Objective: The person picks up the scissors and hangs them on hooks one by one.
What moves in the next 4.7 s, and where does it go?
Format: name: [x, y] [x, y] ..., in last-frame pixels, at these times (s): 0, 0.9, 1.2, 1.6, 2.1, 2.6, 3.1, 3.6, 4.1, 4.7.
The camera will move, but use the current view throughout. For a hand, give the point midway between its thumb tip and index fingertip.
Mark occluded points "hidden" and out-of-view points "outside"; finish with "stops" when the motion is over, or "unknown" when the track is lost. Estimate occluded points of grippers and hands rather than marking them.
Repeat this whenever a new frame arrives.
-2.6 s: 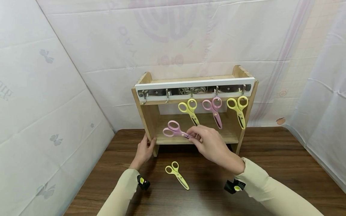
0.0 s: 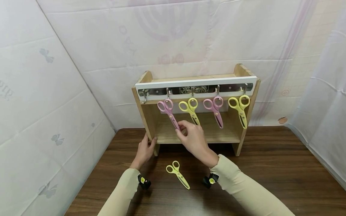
right hand: [172, 128] [170, 127] [170, 128] [170, 128] [171, 136] [170, 154] [171, 170] [174, 177] [177, 184] [177, 181]

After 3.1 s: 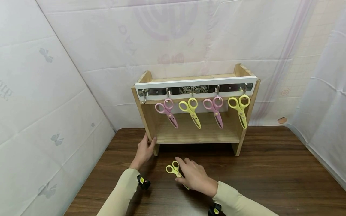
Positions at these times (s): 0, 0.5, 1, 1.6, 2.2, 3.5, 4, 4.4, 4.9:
yellow scissors: [177, 173] [177, 173] [177, 173] [176, 173] [175, 171] [178, 167] [172, 151] [160, 136] [150, 119]
right hand: [171, 170] [174, 177] [177, 184] [177, 181] [178, 179] [181, 173] [177, 156] [165, 142] [154, 128]

